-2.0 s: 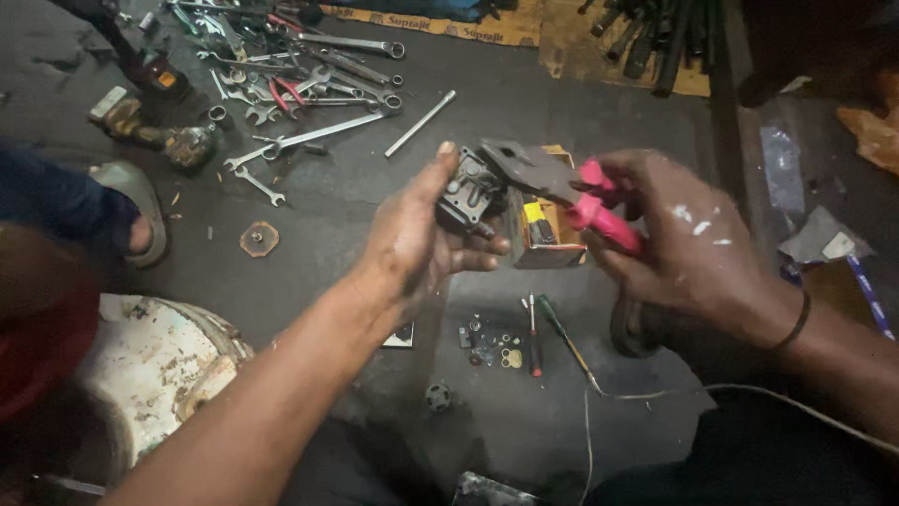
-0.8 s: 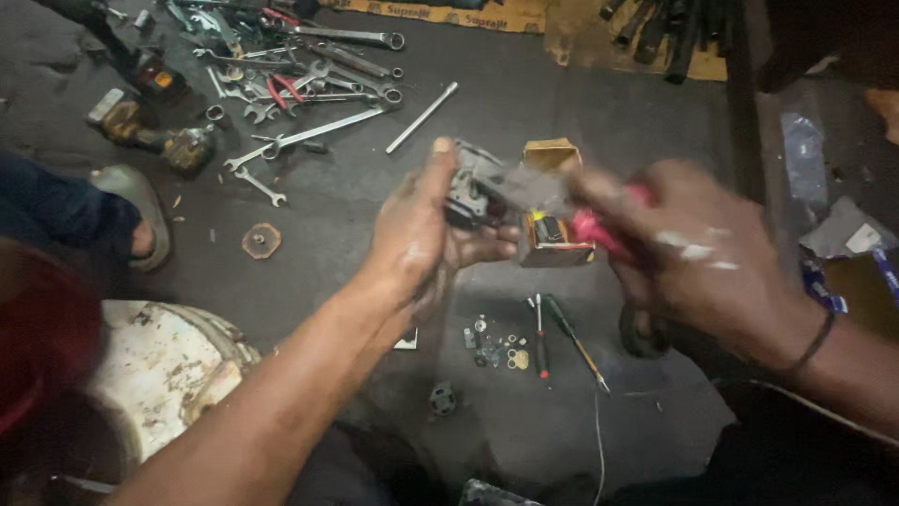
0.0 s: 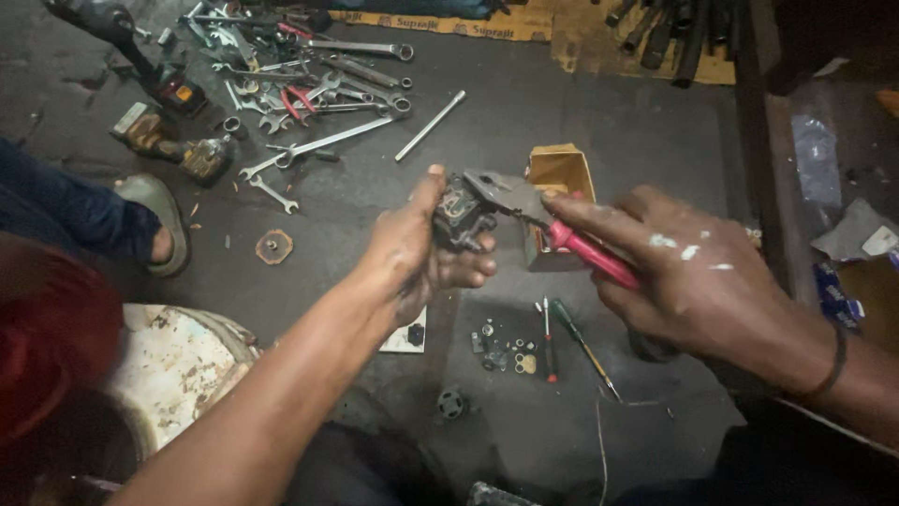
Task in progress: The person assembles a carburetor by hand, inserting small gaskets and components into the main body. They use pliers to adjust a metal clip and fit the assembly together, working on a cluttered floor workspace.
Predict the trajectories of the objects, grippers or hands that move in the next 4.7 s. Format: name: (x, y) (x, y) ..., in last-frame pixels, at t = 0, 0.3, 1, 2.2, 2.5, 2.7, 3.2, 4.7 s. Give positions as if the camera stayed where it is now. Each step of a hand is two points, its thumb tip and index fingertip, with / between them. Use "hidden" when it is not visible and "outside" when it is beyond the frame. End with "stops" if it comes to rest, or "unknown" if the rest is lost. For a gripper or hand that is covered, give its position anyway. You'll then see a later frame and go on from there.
pink-handled pliers: (548, 222) (543, 232) (576, 203) (583, 251) (589, 265) (585, 259) (618, 213) (551, 217)
dark grey carburetor body: (461, 214) (456, 220) (443, 217) (467, 217) (467, 217) (464, 216) (452, 189) (478, 192)
left hand: (433, 167)/(481, 207) (433, 167)/(480, 210) (437, 159)/(451, 207) (515, 239)/(470, 179) (502, 240)/(469, 177) (488, 226)/(466, 168) (492, 198)/(454, 195) (465, 166)/(472, 188)
right hand: (607, 283)/(568, 204) (605, 288)/(557, 216) (593, 291)/(581, 180) (599, 272)/(574, 208) (626, 274)/(595, 213) (634, 270)/(602, 205) (620, 262)/(611, 200) (582, 231)/(553, 237)

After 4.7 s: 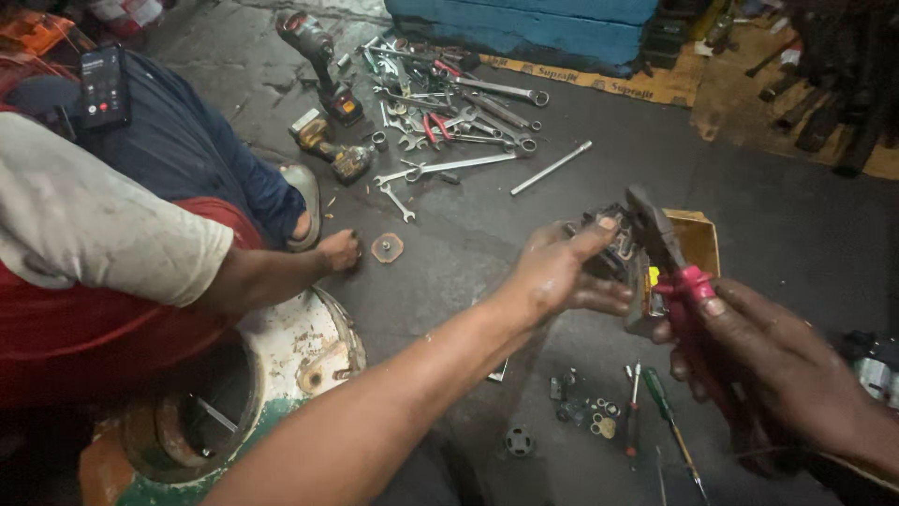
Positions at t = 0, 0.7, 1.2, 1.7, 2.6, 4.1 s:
pink-handled pliers: (683, 284) (718, 274) (686, 303) (748, 281) (704, 308) (656, 491)
dark grey carburetor body: (612, 245) (596, 241) (600, 261) (568, 256) (589, 278) (617, 288)
left hand: (608, 218)/(604, 239) (593, 214)/(596, 236) (589, 233)/(598, 262) (562, 204)/(595, 252) (603, 232)/(597, 263) (654, 335)/(626, 245)
right hand: (718, 306)/(679, 305) (723, 309)/(675, 294) (710, 305)/(650, 308) (762, 279)/(708, 306) (697, 318)/(681, 325) (598, 351)/(591, 350)

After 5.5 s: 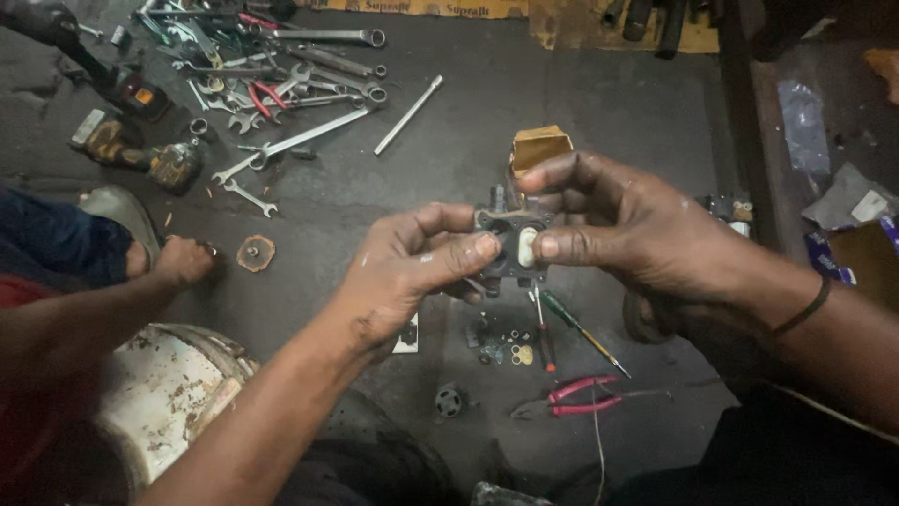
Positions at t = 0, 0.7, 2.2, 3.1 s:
dark grey carburetor body: (508, 245) (504, 222) (508, 219) (448, 213)
left hand: (485, 246)/(489, 227) (482, 224)/(486, 206) (493, 245)/(492, 206) (426, 214)/(422, 206)
right hand: (547, 251)/(532, 195) (542, 248)/(530, 179) (534, 246)/(549, 171) (533, 343)/(545, 332)

